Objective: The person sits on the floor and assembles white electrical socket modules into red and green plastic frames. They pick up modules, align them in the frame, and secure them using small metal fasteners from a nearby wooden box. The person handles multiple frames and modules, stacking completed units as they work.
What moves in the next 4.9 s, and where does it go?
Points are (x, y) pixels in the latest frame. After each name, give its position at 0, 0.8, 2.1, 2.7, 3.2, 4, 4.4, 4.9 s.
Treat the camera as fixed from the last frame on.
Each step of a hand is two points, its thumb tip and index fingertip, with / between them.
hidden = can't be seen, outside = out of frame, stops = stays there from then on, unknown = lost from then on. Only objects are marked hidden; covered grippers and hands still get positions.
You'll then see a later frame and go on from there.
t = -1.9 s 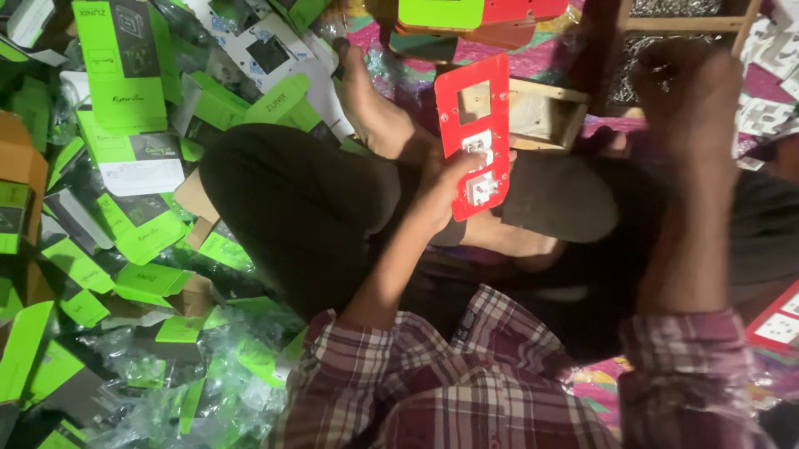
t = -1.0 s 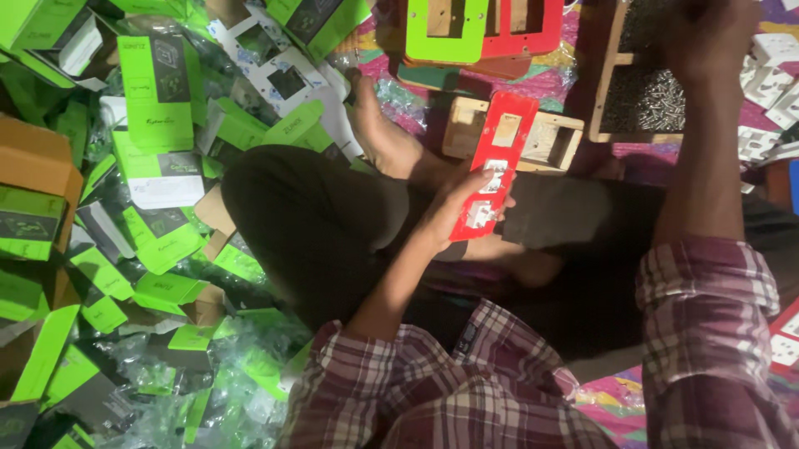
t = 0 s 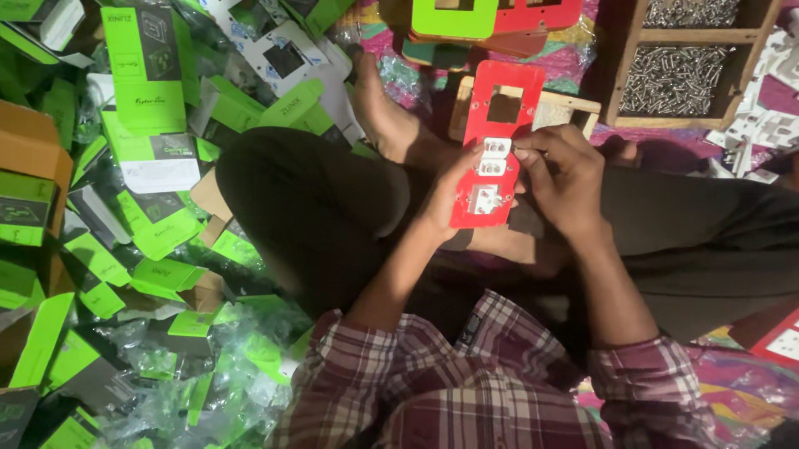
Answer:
red plastic frame with white socket modules: (497, 145) (488, 142) (449, 130) (522, 159) stops
small metal screw: hidden hidden hidden hidden hidden (543, 162) (529, 179) hidden
left hand: (475, 148)/(510, 157) (467, 140)/(504, 146) (428, 138)/(458, 128) (525, 198)/(523, 138) (517, 188)/(511, 139) (514, 185)/(510, 136) (513, 187)/(510, 138) (514, 214)/(530, 169)
right hand: (521, 152)/(520, 141) (526, 170)/(524, 151) (518, 182)/(497, 144) (661, 79)/(670, 77) (584, 162)/(583, 171) (549, 166)/(552, 157) (536, 190)/(536, 172) (534, 181)/(562, 153)

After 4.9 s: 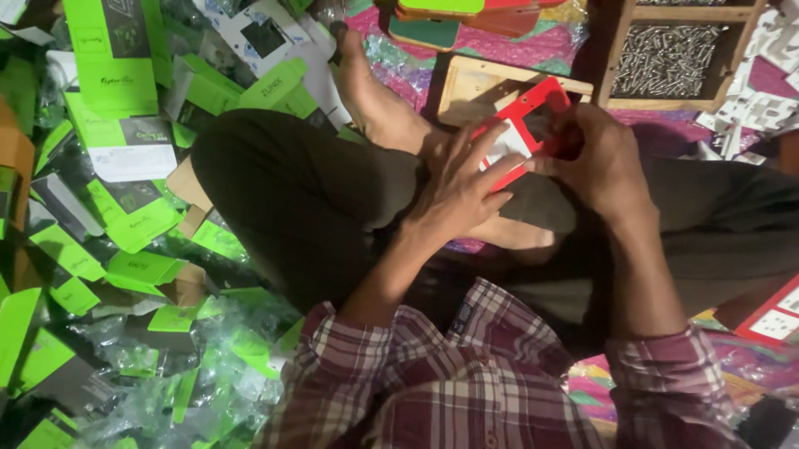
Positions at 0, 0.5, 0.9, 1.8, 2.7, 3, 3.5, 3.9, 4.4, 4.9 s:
red plastic frame with white socket modules: (509, 141) (510, 142) (507, 112) (522, 116) stops
left hand: (505, 200)/(521, 154) (488, 199)/(521, 155) (488, 163)/(497, 116) stops
right hand: (525, 166)/(553, 137) outside outside (518, 124)/(526, 115) (522, 122)/(534, 119) (519, 128)/(530, 120) (520, 129)/(531, 122) (520, 126)/(532, 124) (522, 130)/(529, 121) (526, 123)/(538, 120)

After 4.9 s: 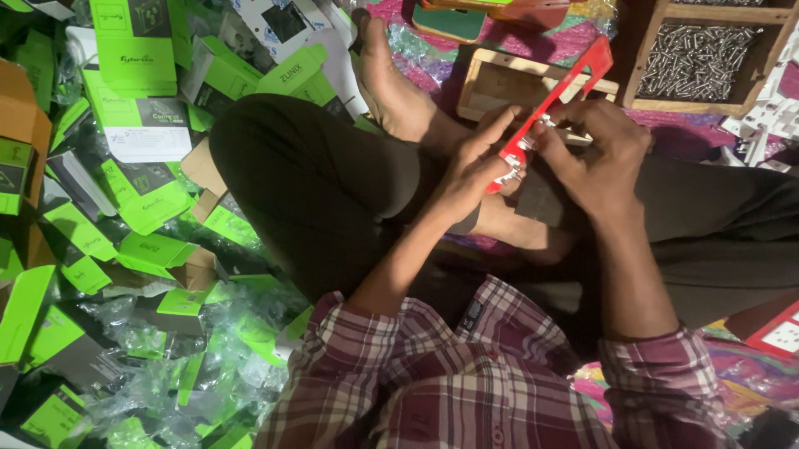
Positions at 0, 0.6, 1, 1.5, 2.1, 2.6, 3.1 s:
left hand: (508, 163)/(518, 110) (508, 166)/(523, 114) (510, 167)/(523, 116) (504, 170)/(520, 116) (497, 167)/(509, 113) (504, 175)/(510, 114) (489, 170)/(503, 113)
right hand: (547, 121)/(559, 118) (566, 118)/(569, 113) (565, 120)/(571, 109) (561, 110)/(568, 108) (543, 109)/(552, 99) (539, 113)/(550, 101) (537, 101)/(550, 87)

